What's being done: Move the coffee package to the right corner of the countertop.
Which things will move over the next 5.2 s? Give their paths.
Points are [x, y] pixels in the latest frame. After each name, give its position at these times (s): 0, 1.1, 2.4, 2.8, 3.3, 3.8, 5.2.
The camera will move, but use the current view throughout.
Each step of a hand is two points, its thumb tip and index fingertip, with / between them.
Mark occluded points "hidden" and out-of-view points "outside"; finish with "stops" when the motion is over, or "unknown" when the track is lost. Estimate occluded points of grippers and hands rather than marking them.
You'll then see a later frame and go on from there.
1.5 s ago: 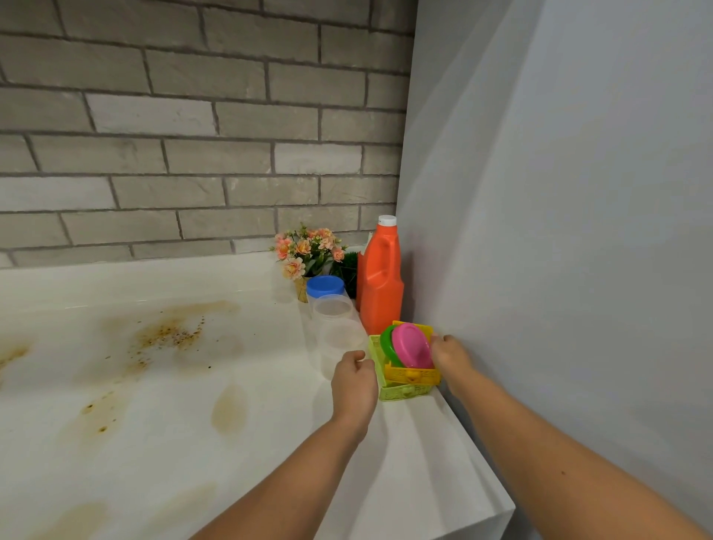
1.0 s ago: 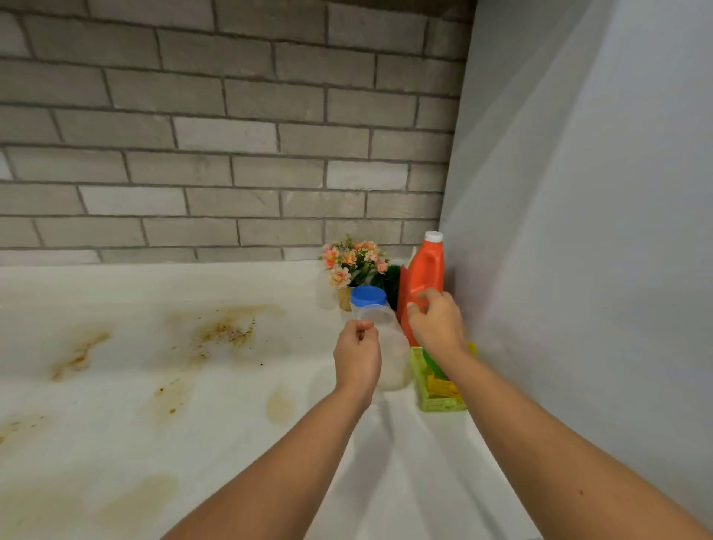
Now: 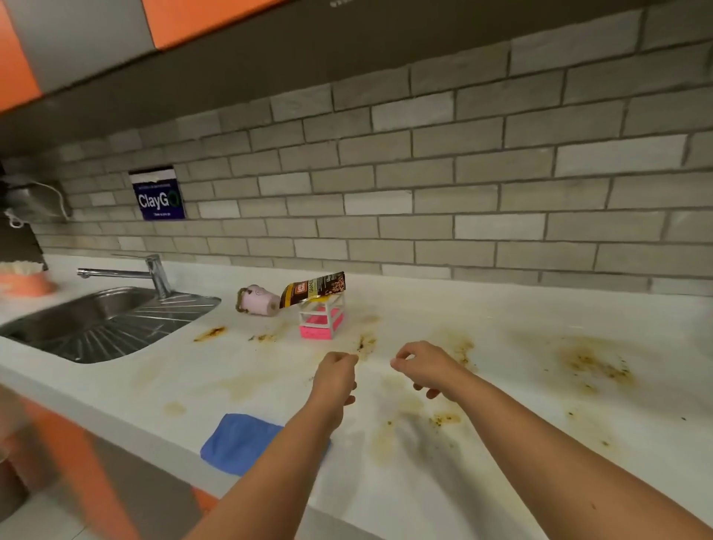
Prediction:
brown Great Taste coffee package: [313, 289] [310, 287] [447, 294] [675, 382] outside outside outside
left hand: [350, 354]/[350, 355] [289, 297]/[294, 308] [422, 297]/[429, 294] [619, 377]/[630, 384] outside outside outside
right hand: [391, 358]/[394, 363] [331, 299]/[336, 289] [452, 294]/[460, 304] [712, 393]/outside outside outside outside

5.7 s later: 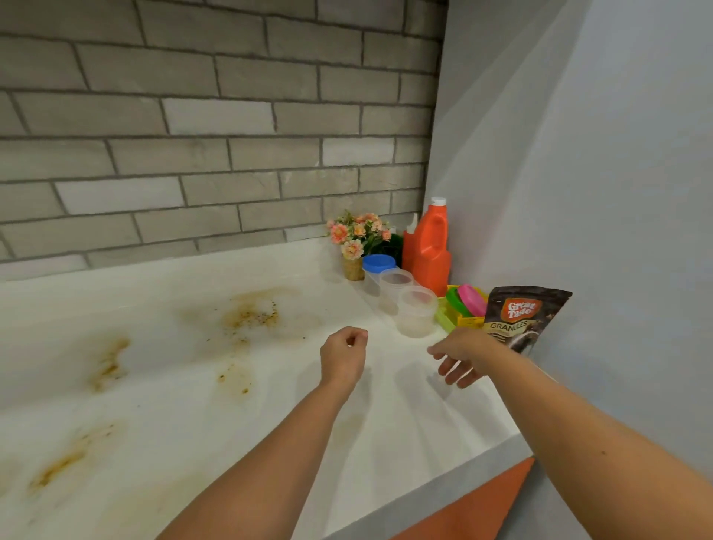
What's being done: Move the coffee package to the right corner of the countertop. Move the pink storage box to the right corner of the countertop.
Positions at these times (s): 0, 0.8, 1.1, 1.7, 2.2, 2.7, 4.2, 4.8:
pink storage box with yellow top: outside outside outside outside outside outside [494, 376] [524, 360]
left hand: [361, 333]/[369, 336] outside outside outside outside outside [464, 338]/[474, 332] [492, 331]/[496, 323]
right hand: [428, 352]/[437, 363] [8, 399]/[31, 397] outside outside outside outside [514, 365]/[513, 379] [540, 353]/[543, 365]

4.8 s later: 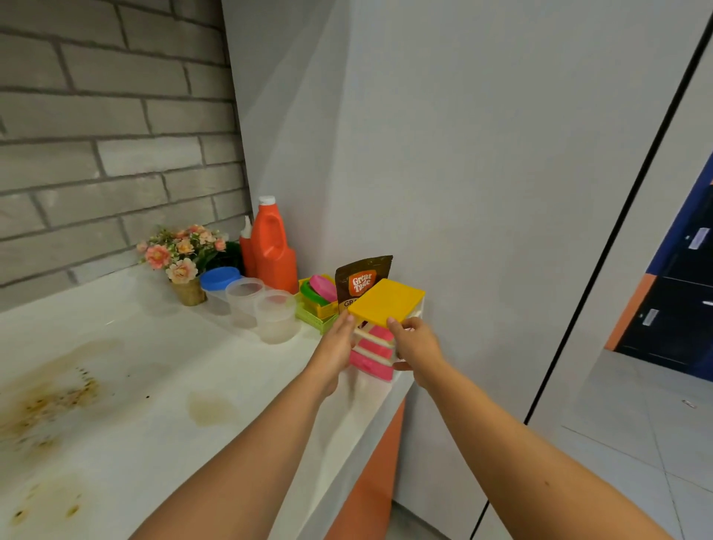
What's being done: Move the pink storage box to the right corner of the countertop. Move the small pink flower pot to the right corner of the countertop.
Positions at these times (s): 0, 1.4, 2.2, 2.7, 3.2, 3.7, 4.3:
left hand: [351, 312]/[351, 304] outside unknown
right hand: [390, 317]/[395, 325] outside unknown

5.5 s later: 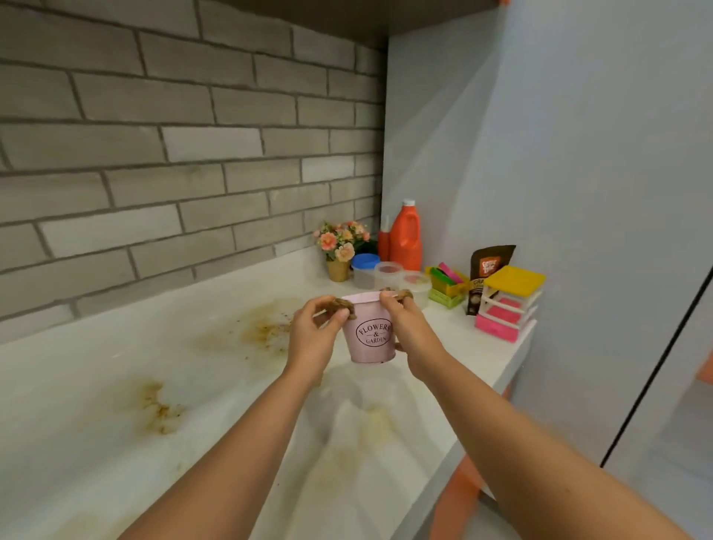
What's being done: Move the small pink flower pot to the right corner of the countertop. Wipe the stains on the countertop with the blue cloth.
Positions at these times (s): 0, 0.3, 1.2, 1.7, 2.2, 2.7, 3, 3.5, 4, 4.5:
small pink flower pot with rope handles: [370, 328] [416, 306] [454, 299] [458, 296] hidden hidden hidden hidden hidden hidden
left hand: [346, 313]/[339, 300] [388, 302]/[391, 285] [433, 293]/[430, 287] [375, 308]/[386, 305] [95, 471]/[118, 466] unknown
right hand: [384, 292]/[382, 295] [426, 288]/[430, 285] [460, 296]/[460, 306] [400, 325]/[401, 337] [150, 491]/[144, 499] outside unknown

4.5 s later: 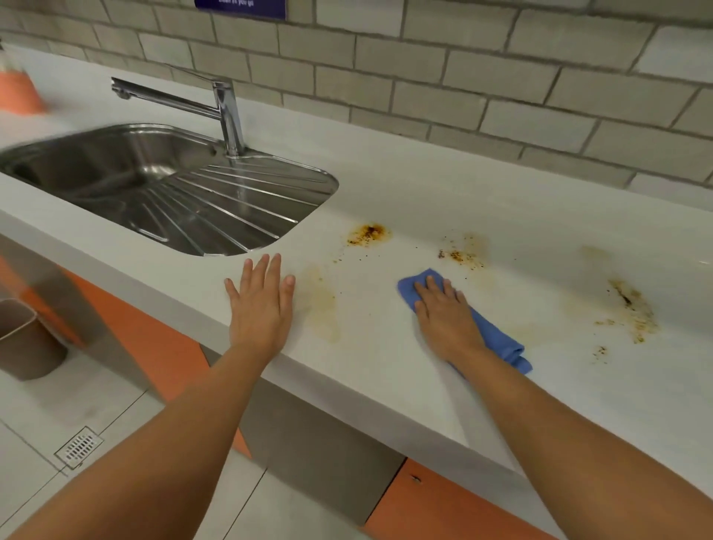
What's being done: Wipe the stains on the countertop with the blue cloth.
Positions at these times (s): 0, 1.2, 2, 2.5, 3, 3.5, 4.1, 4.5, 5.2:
blue cloth: [463, 323] [340, 303] [304, 280] [269, 277] [345, 315] [270, 342] [296, 337] [276, 285] [308, 281]
left hand: [287, 275]/[274, 253] [235, 252]/[231, 234] [180, 231]/[198, 219] [180, 231]/[202, 222] [197, 237]/[215, 230] [192, 235]/[210, 227] [262, 260]/[281, 256] [301, 268]/[306, 268] [347, 283]/[352, 254]
right hand: [419, 299]/[419, 276] [297, 292]/[292, 271] [276, 258]/[263, 252] [232, 268]/[221, 269] [311, 290]/[312, 269] [227, 328]/[225, 305] [315, 291]/[314, 271] [409, 309]/[415, 293] [403, 299]/[422, 283]

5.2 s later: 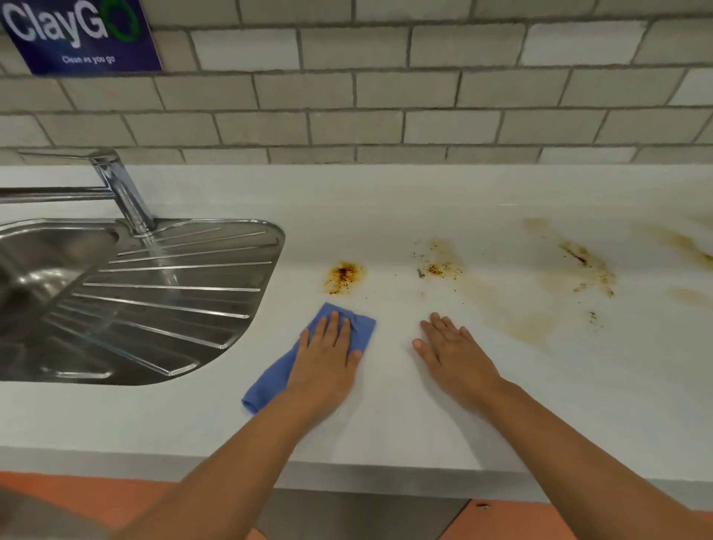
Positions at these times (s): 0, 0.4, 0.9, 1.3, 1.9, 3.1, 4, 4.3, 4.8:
blue cloth: [310, 359] [303, 314] [312, 330] [322, 319] [346, 323] [421, 356] [393, 405] [410, 394] [346, 270]
left hand: [354, 344]/[343, 310] [330, 288]/[314, 268] [343, 306]/[341, 277] [359, 305]/[362, 276] [390, 306]/[391, 280] [462, 331]/[451, 300] [438, 384]/[439, 345] [459, 374]/[458, 336] [368, 253]/[361, 235]
right hand: [418, 340]/[423, 314] [417, 337]/[423, 304] [408, 336]/[420, 304] [404, 323]/[424, 302] [418, 317]/[436, 300] [608, 368]/[598, 360] [586, 377]/[587, 368] [506, 356]/[520, 341] [446, 329]/[456, 323]

